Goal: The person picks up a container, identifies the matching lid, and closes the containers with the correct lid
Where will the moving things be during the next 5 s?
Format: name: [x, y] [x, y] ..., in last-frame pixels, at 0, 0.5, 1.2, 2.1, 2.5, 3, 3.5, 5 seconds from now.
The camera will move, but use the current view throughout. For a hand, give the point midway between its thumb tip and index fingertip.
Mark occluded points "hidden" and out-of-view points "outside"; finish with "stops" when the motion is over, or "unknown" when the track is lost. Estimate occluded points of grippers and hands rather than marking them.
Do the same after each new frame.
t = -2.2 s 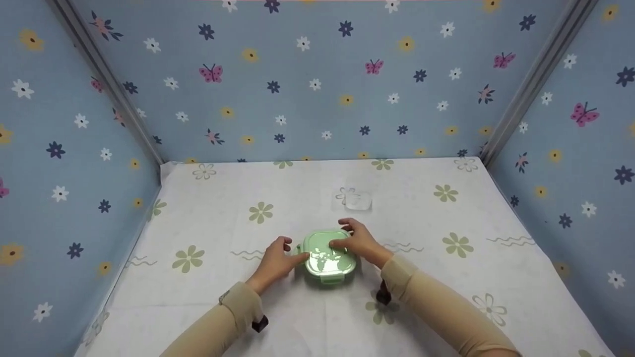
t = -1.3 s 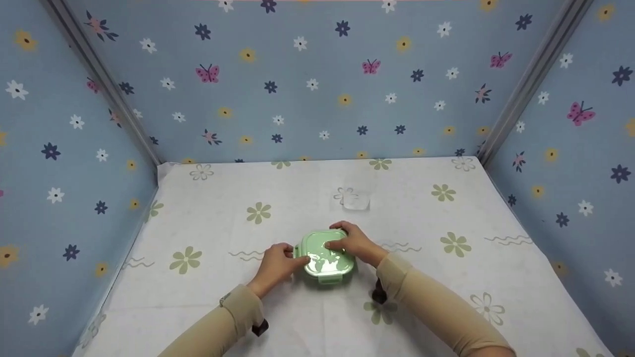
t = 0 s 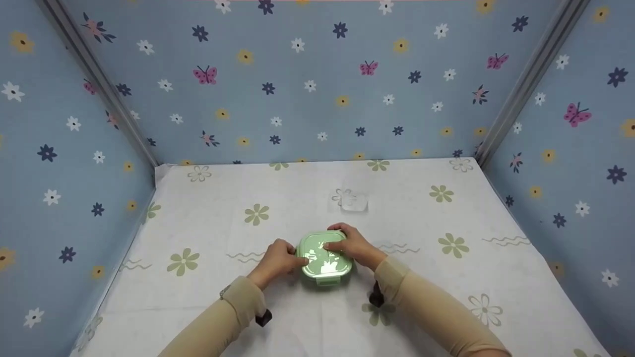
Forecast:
left hand: [295, 254] [298, 255] [296, 254] [298, 250] [299, 247] [299, 247] [300, 248] [295, 238]
right hand: [319, 235] [319, 233] [319, 234] [321, 233] [327, 234] [334, 239] [336, 245] [331, 236]

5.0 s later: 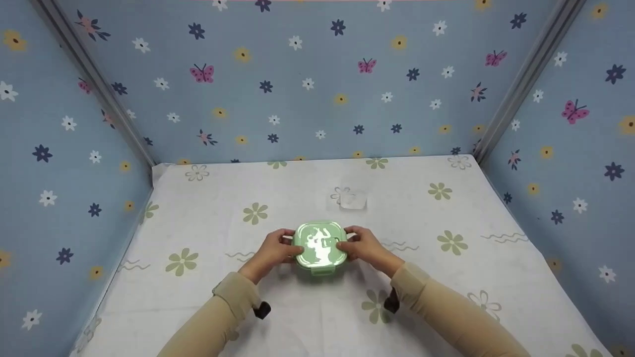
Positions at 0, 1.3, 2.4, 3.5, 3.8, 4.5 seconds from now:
green-lidded food container: [320, 246] [293, 220] [281, 218] stops
left hand: [294, 237] [266, 209] [255, 206] [256, 210] stops
right hand: [331, 235] [306, 208] [298, 207] [300, 210] [308, 207] [336, 204]

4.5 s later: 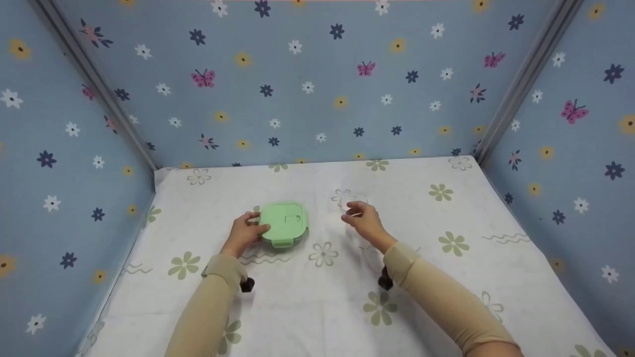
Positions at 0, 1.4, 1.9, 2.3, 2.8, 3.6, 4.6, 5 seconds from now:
small clear plastic container: [354, 198] [354, 198] [354, 198] [354, 198] [354, 199] [351, 201] [350, 209] [349, 213]
right hand: [337, 207] [362, 196] [361, 191] [360, 188] [356, 186] [351, 192] [350, 199] [349, 203]

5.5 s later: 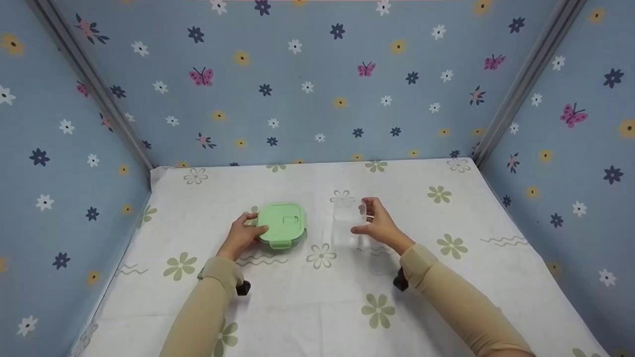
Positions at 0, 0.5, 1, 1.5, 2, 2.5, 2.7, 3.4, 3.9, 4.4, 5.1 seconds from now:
small clear plastic container: [347, 221] [349, 227] [346, 234] [345, 242] [344, 249] [341, 257] [341, 259] [341, 263] stops
left hand: [257, 216] [250, 215] [260, 214] [289, 226] [311, 239] [322, 248] [323, 250] [326, 253] [327, 256] stops
right hand: [349, 210] [350, 217] [346, 224] [345, 232] [345, 239] [343, 247] [342, 250] [342, 256] [342, 257] [342, 257] [351, 252]

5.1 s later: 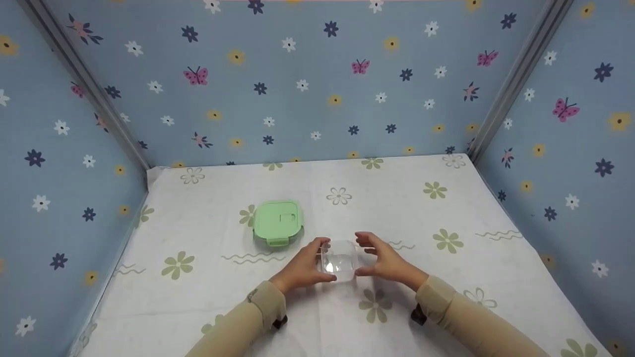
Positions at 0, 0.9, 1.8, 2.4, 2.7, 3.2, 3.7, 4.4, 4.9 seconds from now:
right hand: [348, 248] [363, 235] [374, 233] [372, 241] [372, 243] [371, 244] [374, 245] [378, 242] [379, 246]

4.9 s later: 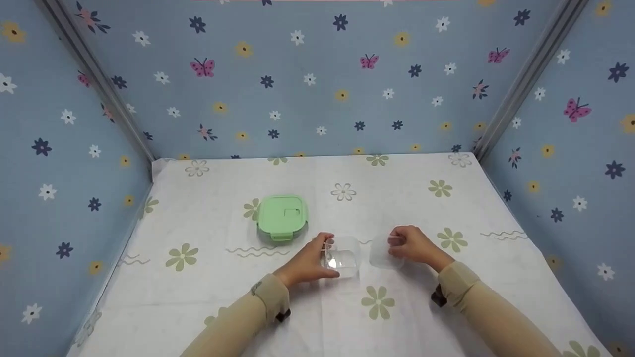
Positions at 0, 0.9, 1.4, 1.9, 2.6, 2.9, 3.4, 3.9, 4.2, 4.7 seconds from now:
clear plastic lid: [385, 252] [383, 243] [379, 236] [371, 232] [360, 231] [356, 232] stops
left hand: [330, 250] [331, 244] [330, 234] [336, 227] [342, 225] [342, 228] [336, 227] [331, 229] stops
right hand: [383, 243] [381, 235] [375, 231] [369, 227] [360, 227] [354, 228] [347, 228] [345, 222] [350, 216] [351, 219]

